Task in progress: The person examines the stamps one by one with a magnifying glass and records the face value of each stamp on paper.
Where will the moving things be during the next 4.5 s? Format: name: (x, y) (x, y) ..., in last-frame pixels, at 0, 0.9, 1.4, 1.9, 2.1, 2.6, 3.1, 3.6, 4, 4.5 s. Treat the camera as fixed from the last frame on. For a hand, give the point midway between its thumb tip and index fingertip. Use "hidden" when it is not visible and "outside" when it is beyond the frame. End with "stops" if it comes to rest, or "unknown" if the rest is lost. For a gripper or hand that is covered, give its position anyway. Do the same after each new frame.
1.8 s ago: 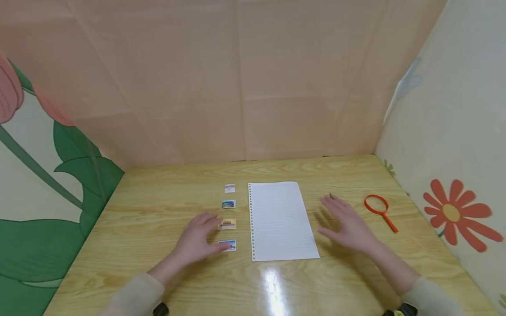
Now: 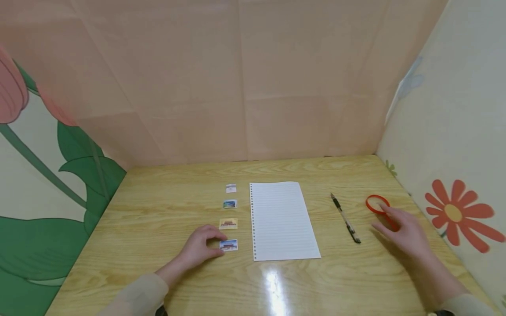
red magnifying glass: (381, 208) (381, 208) (382, 210) (382, 209) (381, 210) (366, 208) (319, 209) (276, 224) (257, 230) (239, 239)
right hand: (387, 216) (398, 219) (398, 219) (397, 219) (398, 218) (385, 215) (340, 215) (295, 226) (276, 230) (259, 239)

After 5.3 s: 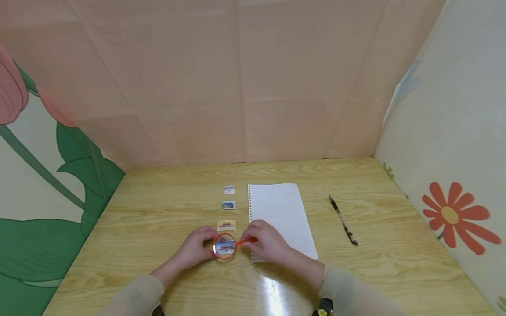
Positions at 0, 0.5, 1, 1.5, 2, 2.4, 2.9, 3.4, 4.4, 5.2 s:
red magnifying glass: (232, 245) (232, 245) (234, 241) (273, 227) (319, 210) (342, 207) (361, 206) (371, 207) stops
right hand: (251, 244) (252, 244) (255, 241) (293, 230) (338, 215) (362, 212) (380, 212) (390, 213) (391, 215) (358, 206)

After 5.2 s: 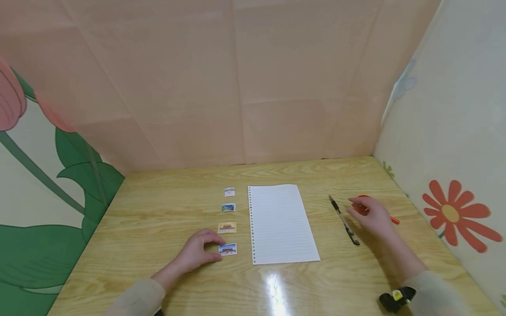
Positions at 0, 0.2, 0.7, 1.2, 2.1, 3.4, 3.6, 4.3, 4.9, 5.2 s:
black pen: (344, 220) (344, 220) (344, 220) (344, 220) (344, 220) (341, 220) (339, 220) (327, 213) (315, 199) (305, 198)
right hand: (359, 206) (352, 207) (345, 206) (343, 207) (345, 208) (339, 206) (337, 205) (325, 200) (305, 195) (295, 196)

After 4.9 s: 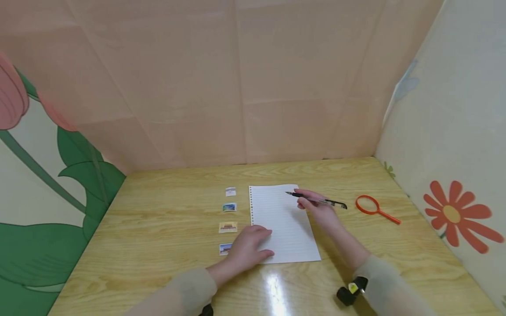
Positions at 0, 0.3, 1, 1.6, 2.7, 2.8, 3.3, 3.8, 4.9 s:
black pen: (316, 199) (306, 198) (284, 193) (280, 193) (278, 194) (278, 194) (277, 196) (276, 198) (281, 196)
right hand: (306, 195) (296, 196) (276, 197) (274, 199) (273, 201) (273, 201) (272, 203) (272, 208) (276, 202)

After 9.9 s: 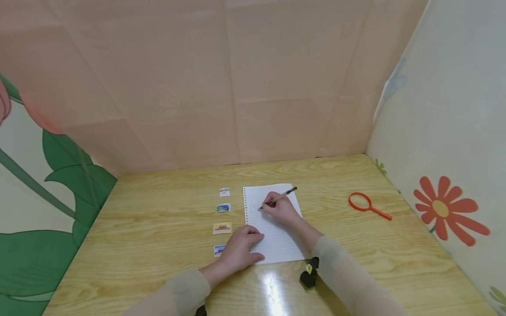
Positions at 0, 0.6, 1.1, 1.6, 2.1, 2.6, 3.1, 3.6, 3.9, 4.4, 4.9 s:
black pen: (277, 198) (281, 198) (281, 196) (280, 197) (282, 195) (287, 196) stops
right hand: (273, 206) (276, 206) (276, 202) (275, 202) (276, 201) (281, 201) (280, 202) (280, 202) (282, 201) stops

